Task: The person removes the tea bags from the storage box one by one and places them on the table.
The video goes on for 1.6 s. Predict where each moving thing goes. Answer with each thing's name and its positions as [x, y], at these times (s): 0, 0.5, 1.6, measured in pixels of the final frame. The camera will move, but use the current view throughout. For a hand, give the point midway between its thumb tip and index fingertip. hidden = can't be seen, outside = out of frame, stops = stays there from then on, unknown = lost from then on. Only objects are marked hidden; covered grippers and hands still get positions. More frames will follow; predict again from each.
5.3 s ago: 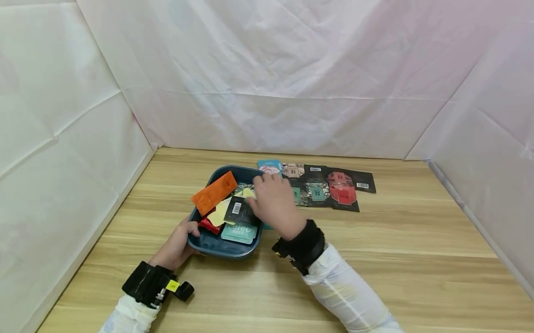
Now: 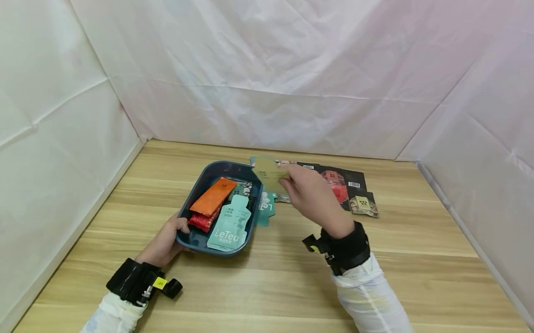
yellow bottle-shaped tea bag: [271, 175] [295, 207] [289, 216]
right hand: [279, 181] [304, 205] [280, 196]

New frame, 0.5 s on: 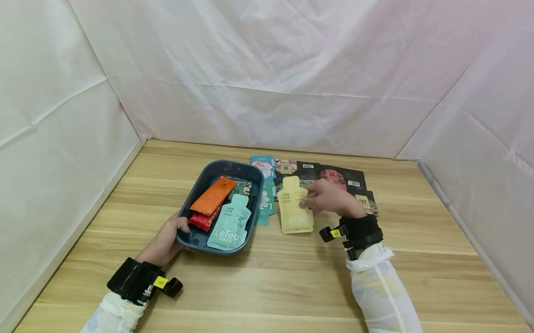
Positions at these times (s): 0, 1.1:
yellow bottle-shaped tea bag: [295, 206] [289, 215]
right hand: [304, 204] [280, 195]

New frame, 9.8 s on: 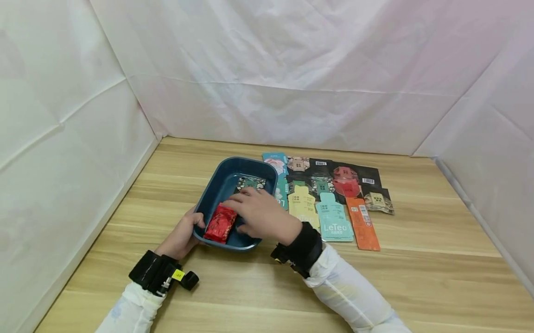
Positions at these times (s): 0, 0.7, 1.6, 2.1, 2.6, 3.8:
red foil tea packet: [220, 224] [216, 224] [289, 199] [380, 198] [382, 222] [385, 223]
right hand: [230, 217] [219, 222] [292, 204] [387, 201] [394, 220] [269, 186]

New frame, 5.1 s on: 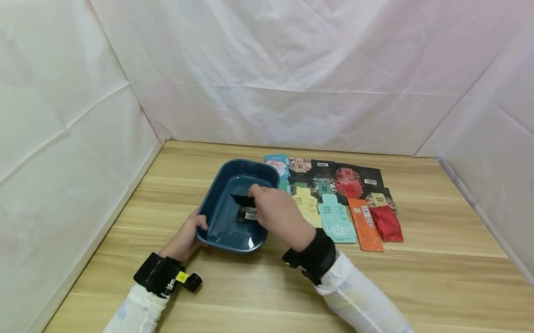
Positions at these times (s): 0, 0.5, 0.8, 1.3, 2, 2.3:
black tea bag with green label: [244, 200] [335, 198] [389, 235] [399, 258] stops
right hand: [254, 200] [351, 205] [406, 239] [420, 259] [345, 217] [293, 196]

